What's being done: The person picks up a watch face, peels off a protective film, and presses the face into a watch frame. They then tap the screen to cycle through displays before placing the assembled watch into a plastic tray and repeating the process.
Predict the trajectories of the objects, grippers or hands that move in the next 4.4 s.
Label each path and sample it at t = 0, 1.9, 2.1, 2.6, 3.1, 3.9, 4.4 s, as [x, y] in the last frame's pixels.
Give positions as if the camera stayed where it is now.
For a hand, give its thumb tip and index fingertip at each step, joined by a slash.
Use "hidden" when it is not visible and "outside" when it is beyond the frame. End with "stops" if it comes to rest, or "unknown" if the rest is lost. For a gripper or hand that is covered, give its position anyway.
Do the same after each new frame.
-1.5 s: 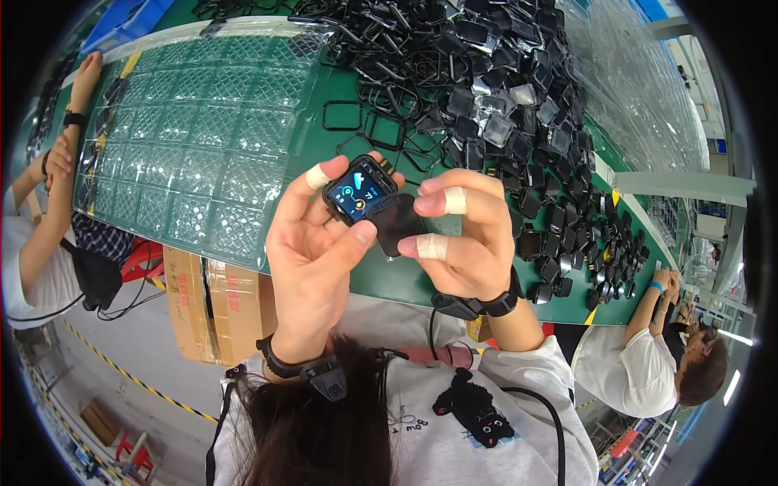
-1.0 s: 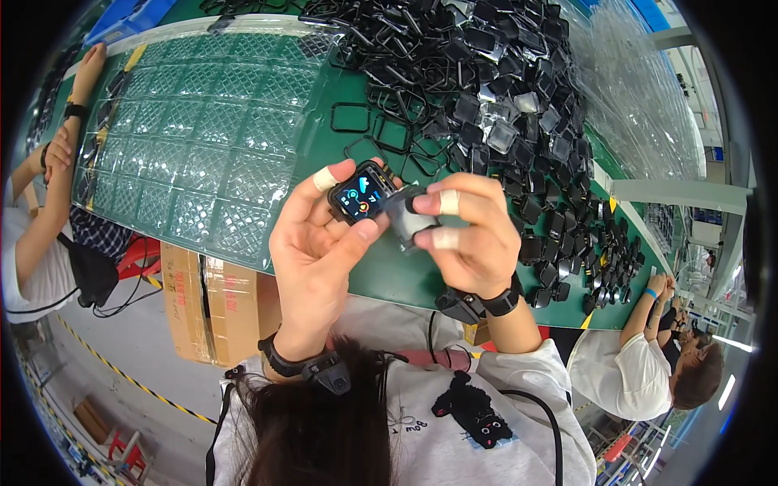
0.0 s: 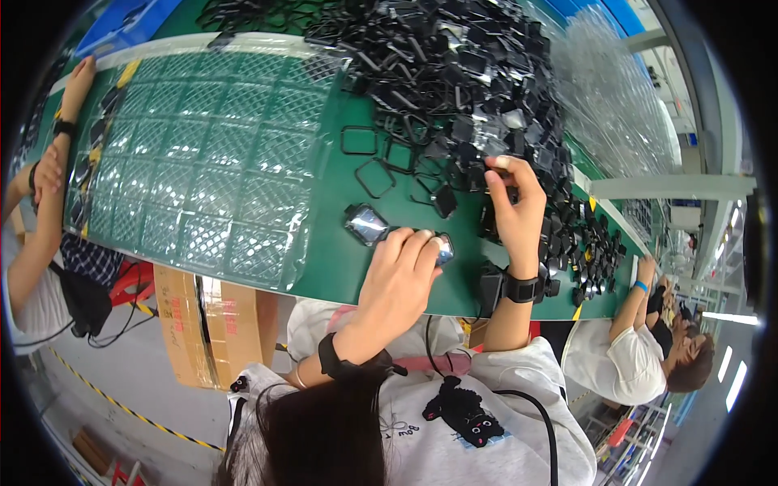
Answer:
smartwatch body with display: hidden [344, 240] [346, 239] [316, 245] [302, 216] [339, 234] [303, 210]
thin black watch frame: hidden hidden hidden hidden [439, 136] [340, 232] [303, 210]
left hand: [433, 276]/[441, 243] [342, 276]/[322, 214] [338, 271]/[326, 211] [318, 274]/[307, 207] [305, 239]/[294, 182] [328, 243]/[329, 197] [285, 221]/[283, 185]
right hand: [491, 177]/[490, 162] [353, 278]/[360, 257] [359, 272]/[363, 253] [419, 176]/[427, 165] [423, 150]/[435, 141] [347, 211]/[346, 191] [476, 168]/[488, 154]

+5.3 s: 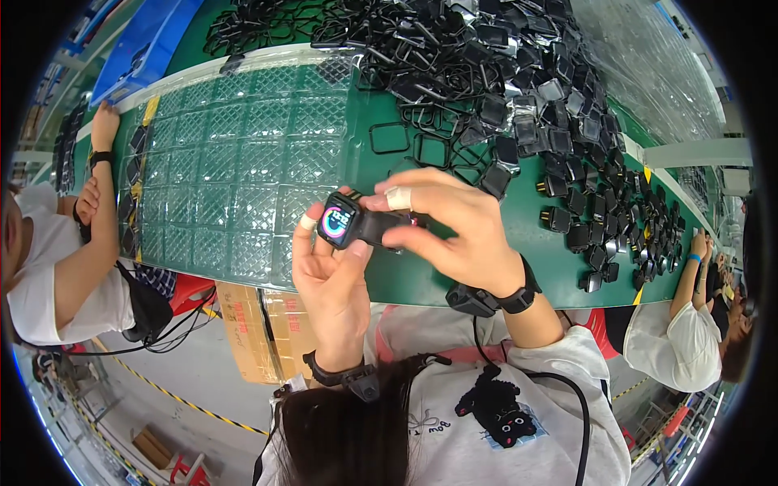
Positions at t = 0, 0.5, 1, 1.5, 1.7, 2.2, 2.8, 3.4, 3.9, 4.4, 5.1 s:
smartwatch body with display: [340, 220] [317, 224] [319, 228] [326, 227] [325, 228] [329, 229] [333, 224] [338, 220] [342, 220] [336, 220] [342, 225]
thin black watch frame: [340, 220] [317, 224] [319, 228] [326, 227] [325, 228] [329, 229] [333, 224] [338, 220] [342, 220] [336, 220] [342, 225]
black glass watch face: [382, 226] [366, 234] [367, 237] [373, 238] [374, 239] [380, 243] [378, 245] [382, 251] stops
left hand: [363, 242]/[324, 200] [352, 254]/[293, 204] [355, 260]/[297, 204] [363, 258]/[304, 204] stops
right hand: [387, 239]/[389, 204] [383, 269]/[379, 236] [379, 269]/[369, 239] [381, 269]/[374, 235] [379, 278]/[375, 238] [383, 296]/[377, 254] [380, 275]/[378, 236] [377, 299]/[379, 246] [380, 302]/[387, 247] [380, 283]/[386, 236] [376, 291]/[378, 260]

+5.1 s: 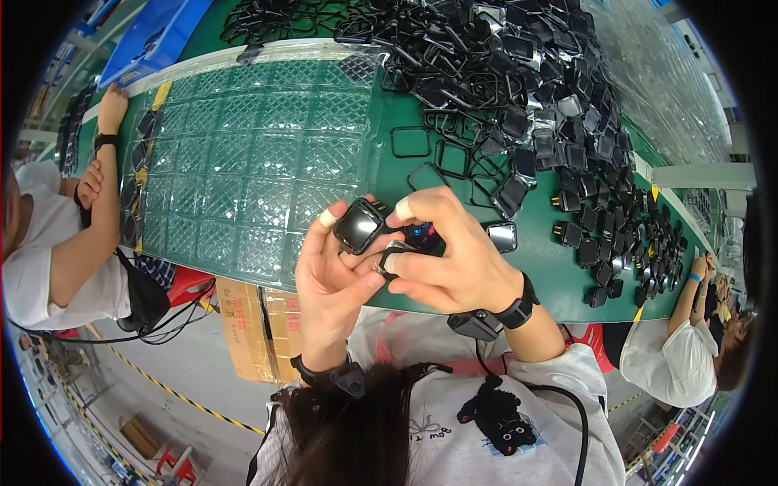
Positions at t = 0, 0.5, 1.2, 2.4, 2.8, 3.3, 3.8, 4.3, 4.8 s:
smartwatch body with display: [360, 226] [356, 221] [336, 215] [337, 219] [335, 219] [335, 220] [337, 221] [345, 224] [369, 230]
thin black watch frame: [360, 226] [356, 221] [336, 215] [337, 219] [335, 219] [335, 220] [337, 221] [345, 224] [369, 230]
black glass watch face: [396, 260] [402, 257] [390, 234] [392, 244] [390, 243] [390, 244] [390, 244] [394, 257] [409, 239]
left hand: [381, 274]/[341, 197] [384, 273]/[341, 197] [379, 256]/[314, 197] [380, 268]/[316, 197] [379, 267]/[313, 198] [378, 265]/[313, 199] [380, 268]/[314, 201] [378, 276]/[324, 204] [384, 260]/[352, 206]
right hand: [393, 296]/[397, 265] [391, 285]/[391, 235] [412, 277]/[410, 240] [409, 263]/[402, 229] [407, 265]/[400, 232] [413, 274]/[403, 222] [410, 301]/[402, 244] [410, 267]/[394, 243] [429, 240]/[420, 228]

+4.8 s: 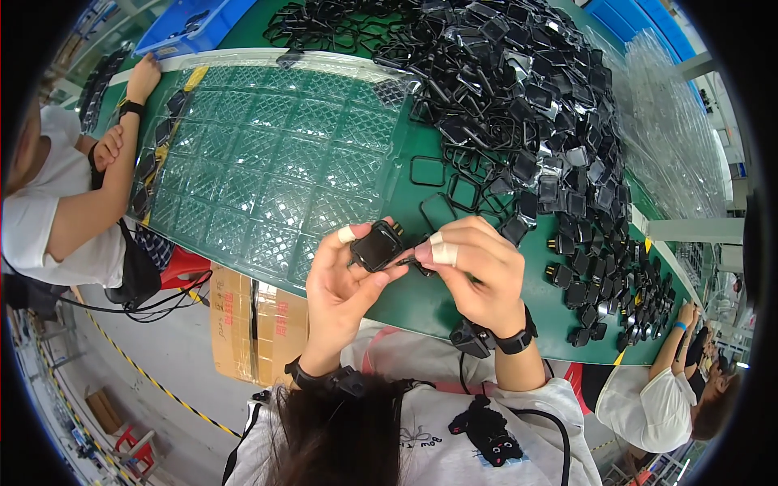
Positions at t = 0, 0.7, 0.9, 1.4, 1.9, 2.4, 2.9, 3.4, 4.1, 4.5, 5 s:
smartwatch body with display: hidden hidden hidden hidden hidden hidden hidden hidden [394, 269] [421, 259] [421, 259]
smartwatch body with display: [377, 245] [394, 266] [394, 267] [405, 279] [417, 263] [412, 252] [412, 231] [399, 247] [424, 255] [436, 229] [436, 229]
black glass watch face: [413, 259] [408, 261] [409, 262] [404, 277] [417, 261] [414, 244] [412, 229] [399, 245] [421, 254] [432, 227] [432, 227]
left hand: [386, 275]/[364, 221] [408, 290]/[393, 233] [410, 291]/[396, 238] [399, 284]/[394, 268] [406, 273]/[398, 257] [386, 260]/[396, 240] [399, 248]/[386, 221] [393, 262]/[381, 259] [374, 270]/[367, 249] [515, 286]/[535, 269] [531, 290]/[549, 276]
right hand: [431, 262]/[425, 250] [413, 273]/[410, 248] [415, 270]/[414, 246] [408, 282]/[419, 266] [419, 270]/[429, 259] [413, 261]/[413, 252] [418, 247]/[417, 230] [411, 267]/[413, 239] [452, 284]/[460, 243] [550, 291]/[569, 262] [578, 269]/[594, 249]

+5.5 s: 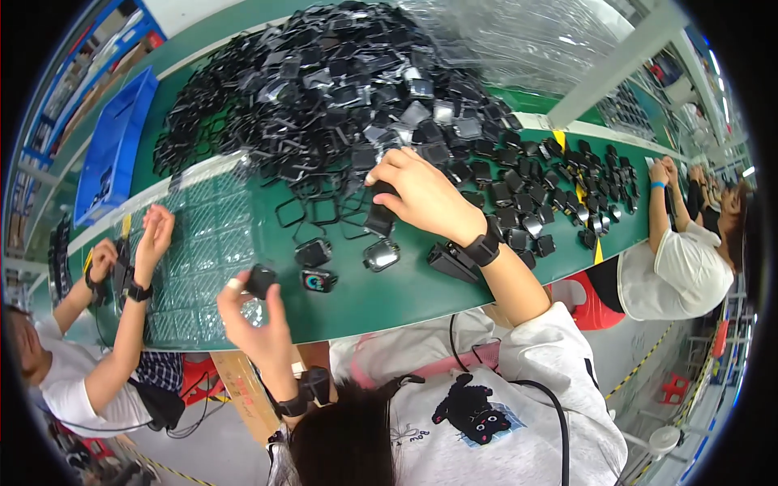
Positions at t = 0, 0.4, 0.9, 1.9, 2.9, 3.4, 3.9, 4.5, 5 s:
black smartwatch body: [259, 282] [224, 304] hidden hidden [155, 327] [151, 328] [166, 313] stops
thin black watch frame: hidden hidden hidden [180, 287] [197, 297] [199, 317] hidden hidden [159, 301]
black glass watch face: hidden hidden [439, 172] [192, 303] [206, 305] [182, 309] [161, 313] [163, 308] [168, 308]
left hand: [275, 288]/[247, 276] [231, 307]/[209, 301] [201, 336]/[208, 328] [152, 363]/[142, 336] [148, 350]/[141, 324] [146, 338]/[140, 324] [150, 311]/[145, 282] [149, 309]/[148, 275] [148, 315]/[145, 288]
right hand: [385, 201]/[378, 184] [397, 155]/[400, 144] [435, 175]/[442, 159] [203, 294]/[188, 288] [217, 299]/[204, 295] [181, 304]/[177, 298] [178, 317]/[156, 310] [173, 304]/[148, 294] [171, 303]/[145, 268]

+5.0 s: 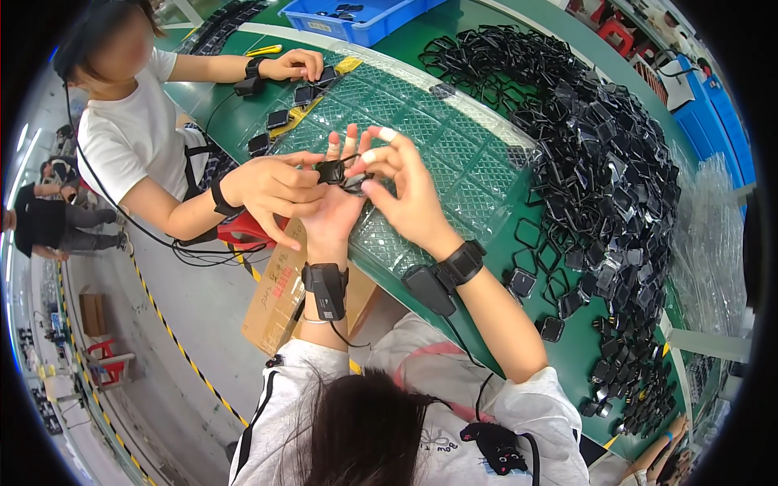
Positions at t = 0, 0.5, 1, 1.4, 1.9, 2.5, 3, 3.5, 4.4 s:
thin black watch frame: [355, 166] [369, 160] [382, 154] [392, 150] [391, 156] [376, 161] [351, 148] [338, 146] hidden
black glass watch face: [356, 182] [356, 178] [355, 177] [353, 176] [378, 194] [378, 197] [398, 179] [406, 177] [406, 178]
left hand: [303, 155]/[333, 134] [301, 155]/[325, 134] [314, 155]/[333, 132] [336, 175]/[330, 133] [370, 203]/[378, 152] [365, 195]/[364, 142] [343, 166]/[329, 133] [327, 158]/[309, 142] [312, 157]/[301, 135]
right hand: [364, 181]/[375, 127] [391, 190]/[374, 182] [385, 207]/[370, 196] [400, 177]/[388, 154] [410, 162]/[409, 133] [381, 214]/[373, 169] [387, 200]/[399, 165] [394, 194]/[408, 165] [397, 195]/[407, 166]

